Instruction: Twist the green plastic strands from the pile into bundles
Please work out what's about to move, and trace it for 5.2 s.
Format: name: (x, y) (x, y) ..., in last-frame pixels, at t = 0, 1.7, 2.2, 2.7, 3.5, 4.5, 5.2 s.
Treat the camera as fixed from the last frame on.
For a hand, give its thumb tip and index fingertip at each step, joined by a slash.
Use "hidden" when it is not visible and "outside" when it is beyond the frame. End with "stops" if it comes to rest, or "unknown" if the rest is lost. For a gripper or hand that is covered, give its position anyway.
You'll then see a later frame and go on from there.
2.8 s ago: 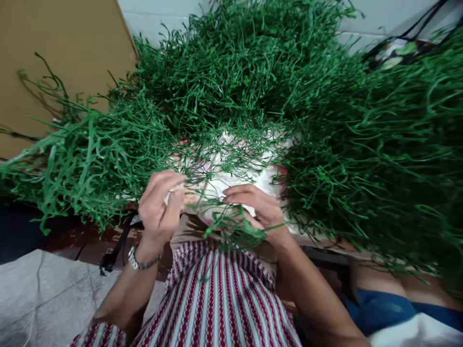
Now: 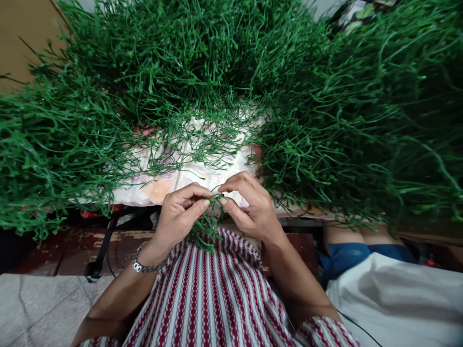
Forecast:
green plastic strand bunch: (208, 220) (217, 223) (197, 220) (203, 222) (167, 221) (203, 222) (198, 218)
curved green plastic strand: hidden hidden hidden (217, 198) (288, 244) (217, 206) (248, 205)
left hand: (210, 201)/(212, 199) (199, 217)/(214, 223) (192, 204)/(203, 208) (207, 199)/(207, 200) (177, 210)/(184, 216) (210, 188)/(206, 189) (201, 188)/(197, 185)
right hand: (223, 199)/(220, 193) (234, 232)/(248, 245) (269, 225)/(266, 240) (205, 211)/(206, 198) (262, 223)/(262, 237) (205, 210)/(212, 214) (244, 207)/(244, 206)

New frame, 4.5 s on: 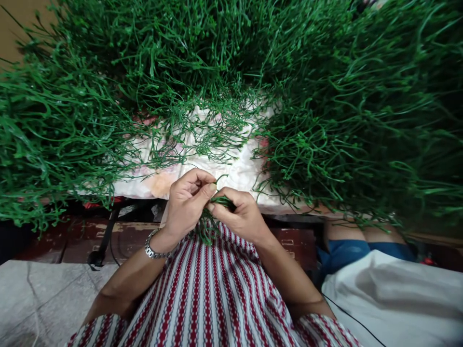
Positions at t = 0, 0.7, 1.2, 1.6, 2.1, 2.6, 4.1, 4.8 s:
green plastic strand bunch: (208, 218) (202, 214) (216, 223) (216, 224) (210, 212) (213, 205) (209, 208) (209, 220)
curved green plastic strand: (223, 201) (257, 203) hidden hidden hidden hidden hidden hidden
left hand: (216, 183)/(211, 183) (206, 183)/(202, 179) (217, 191)/(211, 186) (214, 189)/(208, 183) (211, 164)/(210, 160) (211, 193)/(209, 192) (213, 202)/(210, 210) (207, 212)/(208, 224)
right hand: (210, 206)/(217, 210) (254, 204)/(253, 203) unknown

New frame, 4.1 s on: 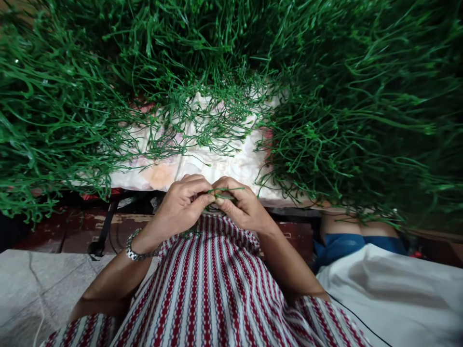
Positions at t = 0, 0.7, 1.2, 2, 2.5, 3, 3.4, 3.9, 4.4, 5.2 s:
green plastic strand bunch: (210, 200) (209, 214) (219, 262) (209, 237) (208, 234) (208, 258) (196, 232) (198, 226) (201, 224) (191, 219)
left hand: (214, 195)/(211, 203) (208, 205)/(209, 217) (204, 248)/(201, 268) (209, 234)/(204, 247) (204, 230)/(198, 243) (200, 248)/(190, 265) (202, 230)/(197, 240) (205, 223)/(203, 234) (209, 224)/(205, 231) (201, 215)/(202, 220)
right hand: (217, 202)/(215, 196) (217, 209)/(218, 213) (239, 248)/(230, 266) (224, 241)/(222, 248) (219, 233)/(221, 242) (219, 257)/(223, 264) (215, 246)/(209, 233) (211, 232)/(214, 229) (215, 227)/(220, 231) (229, 216)/(230, 221)

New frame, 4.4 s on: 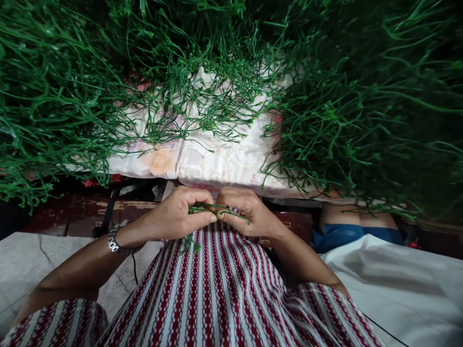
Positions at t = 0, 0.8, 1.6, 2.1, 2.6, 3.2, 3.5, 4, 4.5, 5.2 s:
green plastic strand bunch: (205, 212) (195, 207) (222, 259) (186, 188) (208, 180) (213, 183) (216, 187) (184, 224) (210, 183) (209, 192)
small clump of green plastic bits: hidden (229, 196) (240, 184) (247, 175) (234, 180) (229, 180) (235, 198) (248, 238) (224, 187) (220, 188)
left hand: (213, 212)/(209, 219) (205, 202)/(206, 208) (200, 245)/(193, 263) (202, 151)/(196, 160) (210, 167)/(216, 163) (209, 181)/(213, 185) (219, 193)/(211, 199) (210, 213)/(194, 227) (217, 185)/(215, 184) (214, 185)/(210, 187)
right hand: (219, 215)/(224, 219) (235, 205)/(236, 209) (233, 257)/(248, 263) (242, 179)/(231, 179) (224, 183)/(224, 187) (221, 185)/(219, 187) (223, 194)/(225, 203) (234, 235)/(244, 239) (212, 192)/(211, 191) (212, 193)/(221, 201)

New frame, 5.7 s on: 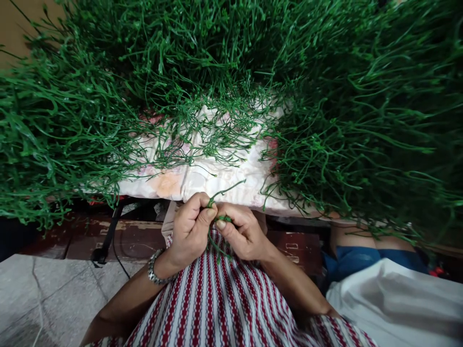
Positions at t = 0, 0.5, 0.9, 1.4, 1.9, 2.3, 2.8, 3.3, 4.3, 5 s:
green plastic strand bunch: (213, 214) (193, 209) (200, 209) (196, 207) (167, 195) (193, 199) (219, 207) (213, 209) (216, 216) (213, 215)
small clump of green plastic bits: (224, 219) (237, 199) (215, 208) (216, 211) (239, 222) (231, 195) (240, 196) (239, 199) hidden hidden
left hand: (214, 209)/(214, 217) (204, 192)/(197, 199) (208, 191)/(200, 201) (202, 189)/(199, 195) (174, 177)/(167, 190) (202, 179)/(202, 184) (197, 180)/(202, 168) (212, 222)/(212, 212) (203, 217)/(209, 218) (201, 212)/(206, 214)
right hand: (219, 224)/(224, 233) (227, 203)/(223, 203) (205, 213)/(205, 210) (203, 214)/(206, 218) (221, 233)/(225, 237) (222, 204)/(217, 201) (222, 201)/(228, 208) (217, 201)/(224, 208) (213, 217)/(215, 219) (212, 210)/(205, 209)

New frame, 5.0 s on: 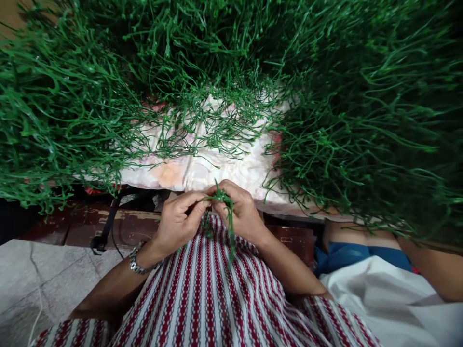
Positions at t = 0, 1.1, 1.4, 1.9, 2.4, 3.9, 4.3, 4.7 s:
green plastic strand bunch: (217, 204) (217, 212) (201, 215) (213, 206) (199, 219) (206, 235) (209, 234) (191, 203)
small clump of green plastic bits: hidden hidden (261, 205) (224, 207) (220, 215) (225, 223) (231, 221) (248, 193)
left hand: (205, 201)/(210, 204) (208, 210)/(214, 217) (187, 202)/(188, 208) (213, 200)/(209, 206) (206, 199)/(201, 203) (211, 231)/(189, 237) (209, 222)/(194, 232) (208, 180)/(199, 192)
right hand: (216, 200)/(209, 198) (226, 217)/(215, 219) (251, 207)/(243, 214) (205, 215)/(207, 212) (207, 219)/(213, 227) (212, 245)/(217, 238) (227, 237)/(230, 239) (232, 197)/(230, 203)

